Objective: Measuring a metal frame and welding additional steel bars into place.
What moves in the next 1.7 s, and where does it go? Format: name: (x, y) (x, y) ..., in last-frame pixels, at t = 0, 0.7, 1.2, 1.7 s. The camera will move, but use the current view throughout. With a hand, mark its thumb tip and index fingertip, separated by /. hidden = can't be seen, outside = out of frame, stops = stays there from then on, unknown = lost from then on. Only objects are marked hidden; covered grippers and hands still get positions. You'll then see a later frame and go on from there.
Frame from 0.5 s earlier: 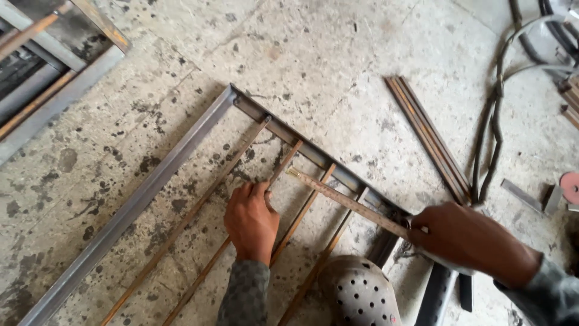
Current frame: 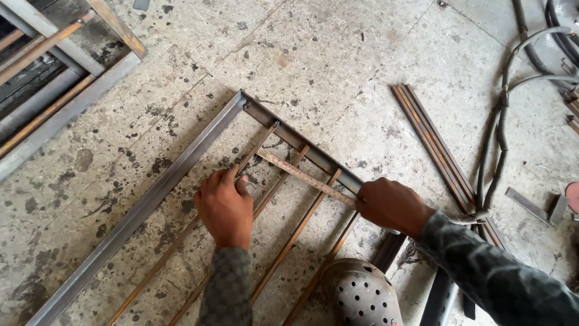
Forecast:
tape measure: (318, 185) (317, 193) (425, 268) hidden
left hand: (244, 178)/(234, 168) (243, 181)/(237, 169) (247, 185)/(238, 172) (284, 241)/(263, 224)
right hand: (359, 199)/(370, 210) (352, 207)/(364, 218) (410, 239)/(400, 221) outside/(454, 313)

